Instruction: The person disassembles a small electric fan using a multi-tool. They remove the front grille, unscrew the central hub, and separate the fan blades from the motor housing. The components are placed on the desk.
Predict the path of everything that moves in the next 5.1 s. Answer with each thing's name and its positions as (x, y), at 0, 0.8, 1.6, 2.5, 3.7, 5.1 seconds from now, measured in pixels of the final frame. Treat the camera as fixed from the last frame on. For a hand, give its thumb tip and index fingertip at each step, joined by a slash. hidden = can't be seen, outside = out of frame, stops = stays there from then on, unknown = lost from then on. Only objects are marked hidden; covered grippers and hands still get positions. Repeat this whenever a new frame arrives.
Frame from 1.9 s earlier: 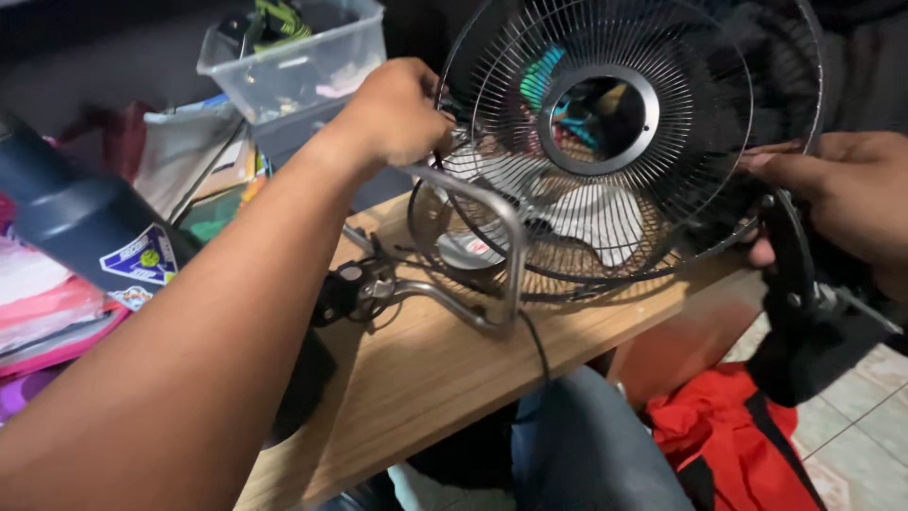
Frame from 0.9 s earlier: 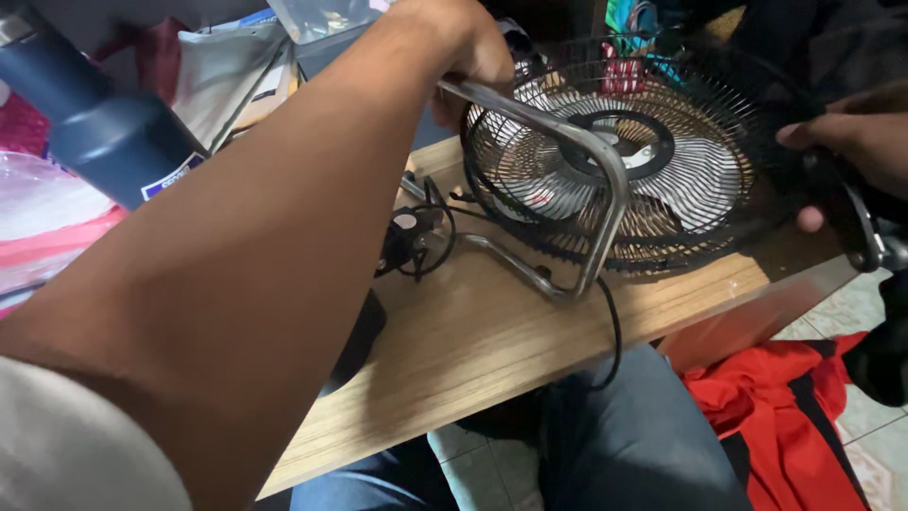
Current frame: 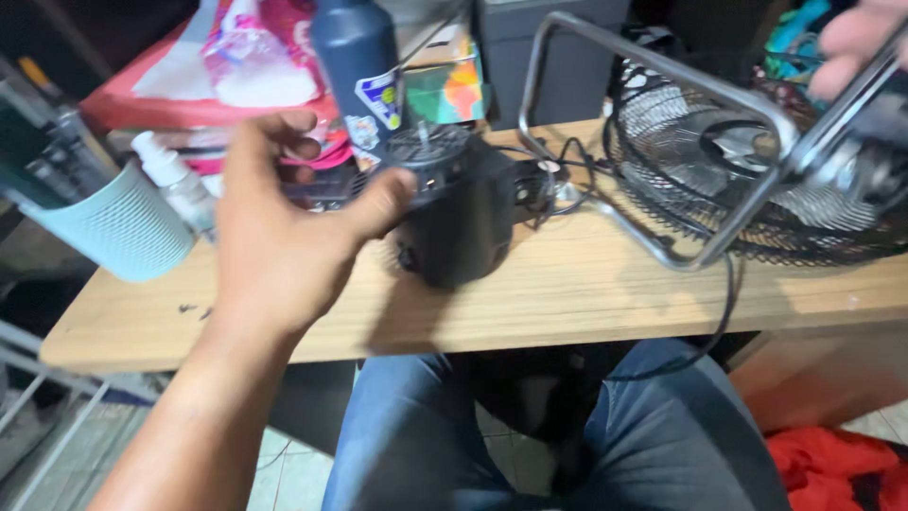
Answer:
folding multi-tool: (858, 128) (628, 278) (524, 269) (532, 279) (519, 140) (478, 163)
black fan motor housing with metal stand: (451, 202) (397, 227) (391, 237) (396, 238) (390, 247) (393, 234)
left hand: (409, 172)/(318, 120) (402, 258)/(343, 173) (329, 246)/(343, 225) (343, 257)/(358, 257) (443, 316)/(364, 179) (451, 279)/(371, 177)
right hand: (880, 81)/(846, 66) (605, 209)/(589, 210) (454, 222)/(479, 211) (461, 244)/(477, 233) (479, 74)/(482, 65) (427, 168)/(480, 157)

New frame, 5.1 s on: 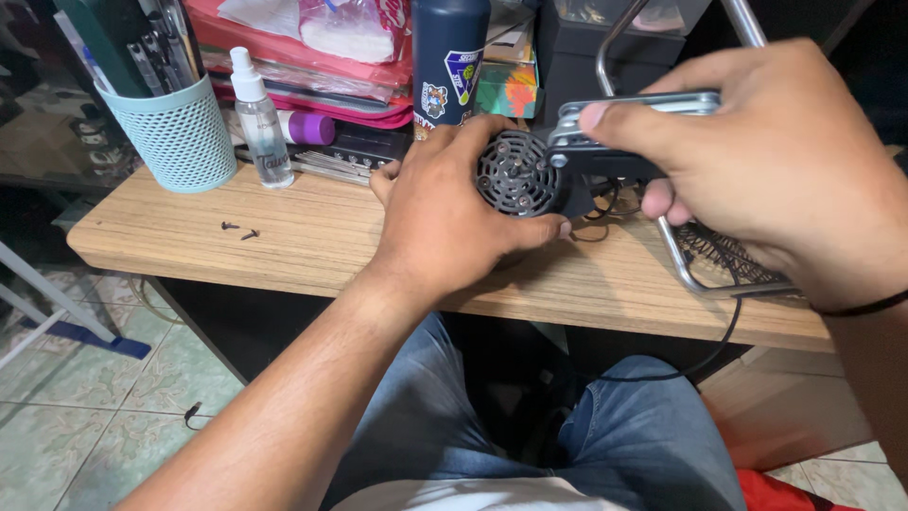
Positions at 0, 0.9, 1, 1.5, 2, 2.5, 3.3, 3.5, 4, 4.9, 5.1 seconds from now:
folding multi-tool: (631, 131) (600, 89) (588, 91) (562, 79) (551, 129) (624, 45) (611, 98) (617, 104) (611, 136) (589, 167) (597, 177)
black fan motor housing with metal stand: (519, 182) (523, 181) (522, 183) (525, 186) (520, 205) (521, 206) (520, 206) (525, 203) (522, 203) stops
left hand: (559, 236)/(504, 126) (559, 237)/(503, 131) (560, 234)/(504, 125) (557, 231)/(510, 119) (555, 221)/(526, 143) (560, 173)/(530, 151) (546, 162)/(534, 152) (541, 155)/(526, 153) (541, 144)/(527, 151) (555, 185)/(535, 130) (552, 185)/(541, 136)
right hand: (591, 122)/(625, 128) (584, 138)/(561, 79) (581, 139)/(553, 100) (565, 111)/(520, 23) (541, 162)/(512, 58) (599, 53)/(631, 12) (575, 99)/(658, 63) (596, 107)/(664, 76) (628, 109)/(641, 80) (630, 174)/(603, 139) (621, 184)/(591, 130)

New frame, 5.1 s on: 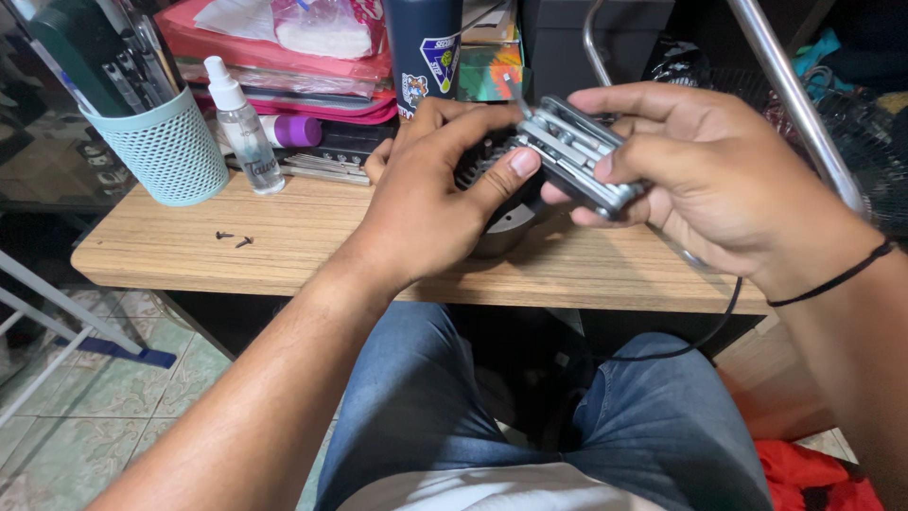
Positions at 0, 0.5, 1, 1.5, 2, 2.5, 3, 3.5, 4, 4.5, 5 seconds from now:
folding multi-tool: (579, 155) (565, 168) (564, 171) (564, 167) (555, 165) (566, 155) (581, 147) (596, 135) (613, 143) (592, 185) (664, 132)
black fan motor housing with metal stand: (499, 192) (499, 194) (500, 192) (499, 193) (497, 187) (503, 198) (513, 198) (521, 201) (515, 196) (516, 198) (521, 184)
left hand: (531, 166)/(519, 118) (524, 165)/(524, 116) (526, 167)/(525, 119) (529, 174)/(510, 133) (544, 172)/(520, 126) (512, 116)/(519, 129) (502, 122)/(528, 124) (517, 125)/(536, 144) (505, 104)/(541, 103) (539, 154)/(543, 141) (558, 191)/(539, 114)
right hand: (602, 160)/(570, 107) (572, 173)/(555, 117) (565, 183)/(554, 121) (557, 162)/(550, 100) (547, 203)/(546, 133) (566, 195)/(548, 110) (578, 203)/(547, 94) (550, 173)/(562, 117) (568, 175)/(579, 135) (591, 173)/(566, 161) (716, 18)/(607, 121)

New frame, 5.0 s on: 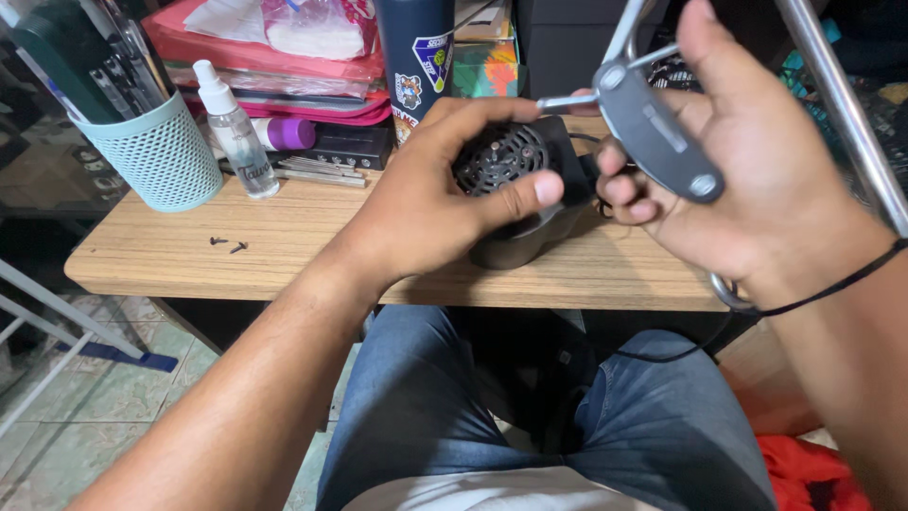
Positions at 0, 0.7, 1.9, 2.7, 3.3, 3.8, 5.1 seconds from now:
folding multi-tool: (657, 131) (631, 128) (552, 71) (554, 77) (537, 61) (514, 75) (560, 114)
left hand: (550, 192)/(530, 113) (528, 210)/(487, 123) (520, 198)/(505, 133) (521, 183)/(515, 148) (520, 143)/(514, 134) (523, 150)/(509, 142) (524, 156)/(518, 113)
right hand: (708, 14)/(600, 120) (596, 114)/(585, 121) (533, 120)/(537, 62) (582, 134)/(489, 101) (503, 19)/(556, 27) (513, 100)/(438, 61) (567, 168)/(559, 62)

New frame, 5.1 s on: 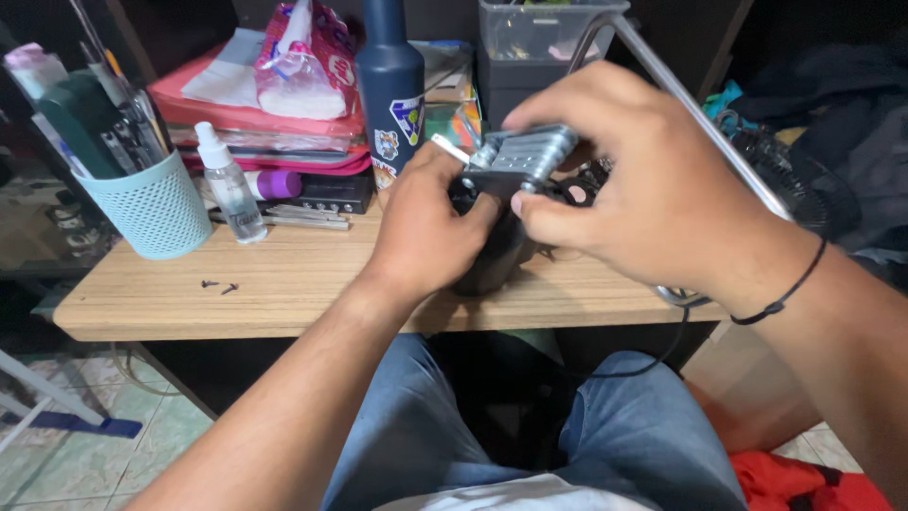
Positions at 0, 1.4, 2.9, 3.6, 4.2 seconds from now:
folding multi-tool: (519, 159) (527, 111) (516, 153) (566, 133) (553, 133)
left hand: (495, 193)/(487, 158) (509, 193)/(493, 178) (506, 194)/(498, 168) (502, 250)/(444, 146) (506, 247)/(424, 151)
right hand: (528, 200)/(515, 120) (498, 88)/(488, 64) (495, 202)/(482, 138) (564, 161)/(546, 112) (563, 169)/(511, 125)

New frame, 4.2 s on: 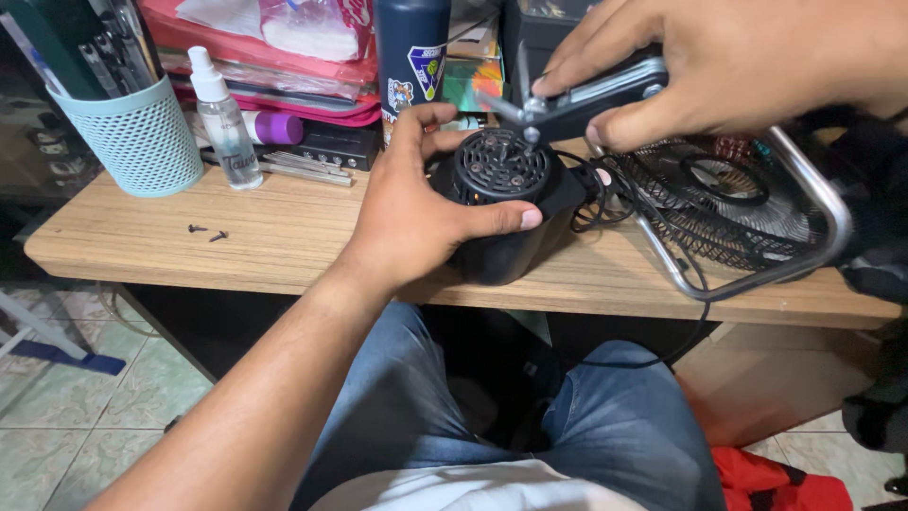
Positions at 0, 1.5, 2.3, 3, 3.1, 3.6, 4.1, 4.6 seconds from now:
folding multi-tool: (596, 99) (608, 100) (604, 104) (558, 94) (550, 83) (525, 102) (556, 104) (588, 109)
black fan motor housing with metal stand: (508, 199) (524, 204) (504, 203) (514, 211) (516, 208) (524, 204) stops
left hand: (531, 222)/(448, 108) (545, 257)/(520, 130) (533, 252)/(473, 114) (533, 259)/(512, 158) (536, 258)/(517, 164) (555, 221)/(528, 152) (547, 175)/(523, 150) (543, 178)/(521, 159)
right hand: (603, 141)/(550, 86) (582, 103)/(573, 41) (581, 107)/(579, 32) (531, 115)/(502, 28) (501, 151)/(500, 36) (540, 158)/(433, 11) (574, 170)/(495, 32) (619, 143)/(575, 101)

